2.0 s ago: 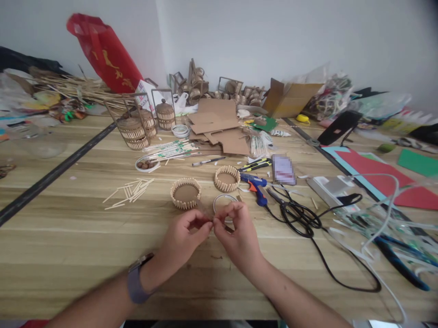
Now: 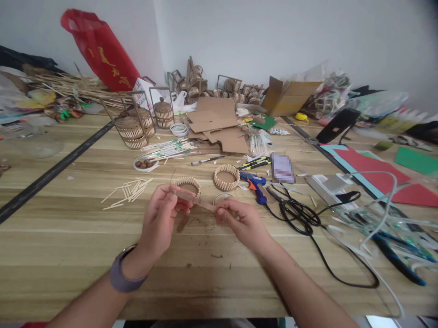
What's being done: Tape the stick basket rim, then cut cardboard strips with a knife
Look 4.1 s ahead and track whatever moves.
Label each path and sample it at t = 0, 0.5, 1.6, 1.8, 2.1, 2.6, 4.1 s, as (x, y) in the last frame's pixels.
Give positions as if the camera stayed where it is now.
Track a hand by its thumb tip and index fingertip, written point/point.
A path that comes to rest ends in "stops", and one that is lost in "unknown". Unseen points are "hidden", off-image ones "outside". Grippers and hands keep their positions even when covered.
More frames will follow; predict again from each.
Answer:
thin brown cardboard strip: (196, 200) (217, 183) (200, 197) (200, 200) (202, 204) (207, 201) (202, 208)
left hand: (178, 192)/(179, 195) (194, 208)/(197, 204) (201, 216)/(206, 201) (199, 215)/(204, 200) (197, 217)/(207, 204) (206, 218)/(204, 218) (205, 222)/(203, 232)
right hand: (215, 209)/(217, 222) (233, 195)/(227, 195) (210, 229)/(210, 195) (208, 234)/(207, 198) (207, 226)/(213, 193) (216, 223)/(220, 205) (217, 221)/(215, 216)

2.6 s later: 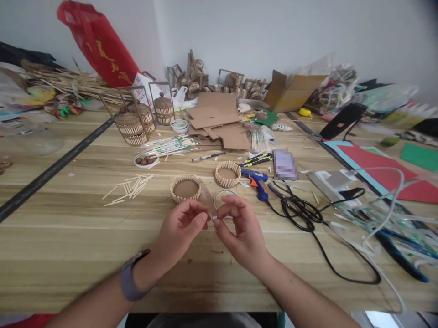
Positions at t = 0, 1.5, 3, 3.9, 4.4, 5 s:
thin brown cardboard strip: (208, 198) (203, 204) (203, 207) (202, 207) (204, 207) (191, 196)
left hand: (207, 214)/(205, 215) (206, 218)/(203, 228) (205, 220)/(202, 230) (205, 220)/(202, 229) (206, 223)/(207, 231) (182, 191)/(178, 199)
right hand: (217, 219)/(221, 201) (218, 217)/(216, 212) (215, 216)/(216, 216) (215, 219)/(217, 215) (219, 222)/(220, 219) (247, 193)/(247, 185)

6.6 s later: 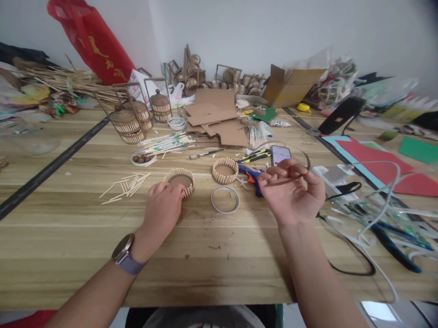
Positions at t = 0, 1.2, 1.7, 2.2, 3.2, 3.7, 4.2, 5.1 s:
thin brown cardboard strip: (291, 178) (198, 201) (202, 193) (211, 191) (200, 201) (201, 202) (203, 205) (208, 216)
white tape backing scrap: hidden hidden (211, 204) (213, 201) hidden hidden hidden (224, 200)
left hand: (181, 191)/(183, 194) (213, 213)/(207, 224) (210, 213)/(208, 213) (210, 220)/(210, 221) (203, 216)/(204, 221) (201, 215)/(203, 221) (200, 216)/(203, 220) (204, 223)/(198, 229)
right hand: (304, 171)/(305, 174) (207, 211)/(207, 209) (212, 208)/(213, 200) (212, 205)/(216, 196) (212, 214)/(209, 201) (214, 211)/(208, 200) (214, 211)/(209, 202) (232, 197)/(236, 184)

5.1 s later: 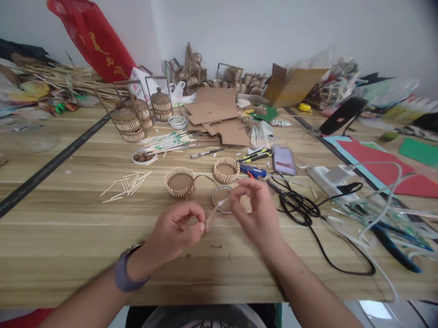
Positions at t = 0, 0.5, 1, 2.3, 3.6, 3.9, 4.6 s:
thin brown cardboard strip: (211, 215) (180, 246) (196, 244) (274, 184) (230, 228) (228, 225) (225, 215)
round stick basket: (179, 182) (179, 182) (179, 182) (203, 198) (196, 198) (202, 200) (203, 201)
white tape backing scrap: (227, 200) (242, 234) stops
left hand: (206, 223)/(200, 228) (165, 279)/(153, 256) (189, 278)/(166, 268) (193, 208)/(193, 214) (192, 208)/(194, 208) (195, 212)/(199, 216) (207, 230)/(207, 211)
right hand: (234, 196)/(239, 183) (254, 179)/(254, 172) (204, 210)/(211, 216) (274, 184)/(275, 187) (233, 227)/(231, 230) (233, 224)/(234, 227) (232, 215)/(233, 219)

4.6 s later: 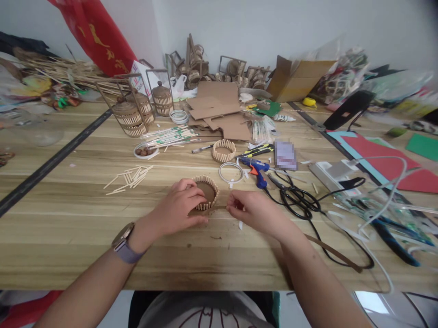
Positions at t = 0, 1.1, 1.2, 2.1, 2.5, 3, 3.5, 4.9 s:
thin brown cardboard strip: (224, 208) (223, 205) (223, 205) (224, 203) (224, 198) (303, 234) (300, 242) (297, 230)
left hand: (207, 222)/(207, 204) (204, 210)/(206, 209) (204, 210)/(206, 210) (202, 207)/(204, 211) (201, 210)/(202, 213) (211, 219)/(210, 208) (207, 211)/(210, 208) (211, 209)/(210, 213)
right hand: (232, 208)/(233, 211) (232, 206)/(232, 210) (232, 206)/(232, 210) (229, 202)/(229, 205) (227, 202)/(218, 195) (223, 204)/(221, 206) (215, 208)/(217, 211) (225, 206)/(220, 203)

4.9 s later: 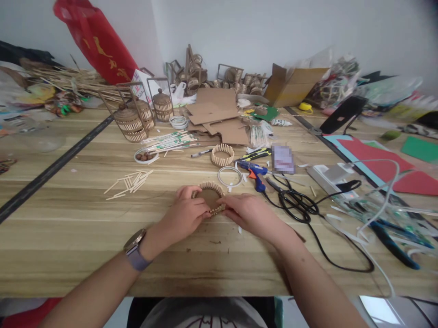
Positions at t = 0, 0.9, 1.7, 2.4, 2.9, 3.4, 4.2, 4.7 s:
thin brown cardboard strip: (296, 233) (222, 209) (284, 222) (220, 210) hidden hidden hidden hidden

